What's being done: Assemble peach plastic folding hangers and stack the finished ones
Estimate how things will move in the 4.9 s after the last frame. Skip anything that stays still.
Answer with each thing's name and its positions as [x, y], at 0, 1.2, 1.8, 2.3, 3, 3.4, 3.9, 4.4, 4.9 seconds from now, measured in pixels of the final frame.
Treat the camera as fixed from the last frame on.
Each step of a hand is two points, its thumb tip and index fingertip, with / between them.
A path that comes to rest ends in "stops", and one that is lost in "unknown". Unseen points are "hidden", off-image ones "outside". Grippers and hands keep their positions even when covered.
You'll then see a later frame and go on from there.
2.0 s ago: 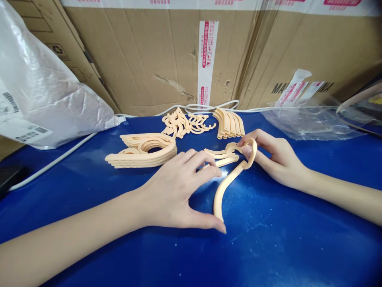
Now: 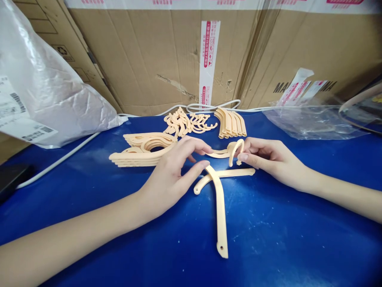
peach plastic hanger hook: [237, 148] [237, 149] [241, 142] [240, 134] [234, 137] [233, 139] [234, 141] stops
peach plastic hanger arm: [220, 206] [210, 176] [211, 166] [206, 163] [203, 163] [205, 167] [210, 169] stops
peach plastic hanger arm: [226, 173] [245, 184] [238, 190] stops
left hand: [208, 163]/[214, 157] [214, 181]/[225, 172] [209, 173]/[223, 165] [208, 167]/[201, 177] [208, 166]/[196, 178] [208, 172]/[200, 182] [212, 175]/[212, 178] [213, 176]/[214, 174] [211, 172]/[210, 172]
right hand: [237, 159]/[240, 162] [237, 162]/[241, 170] [238, 157]/[244, 166] [236, 150]/[237, 157] [228, 149]/[224, 143] [229, 150]/[223, 135] [231, 152]/[223, 137] [230, 153]/[221, 137] [231, 153]/[223, 133]

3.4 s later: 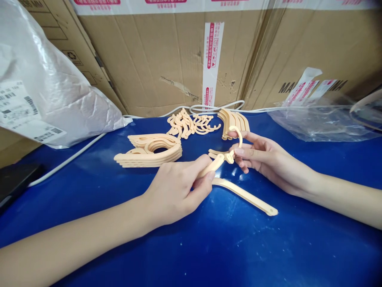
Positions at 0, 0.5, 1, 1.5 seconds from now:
peach plastic hanger arm: [209, 168] [214, 170] stops
left hand: [212, 174]/[204, 183] [217, 177]/[216, 180] [218, 178]/[218, 176] [215, 174]/[214, 174]

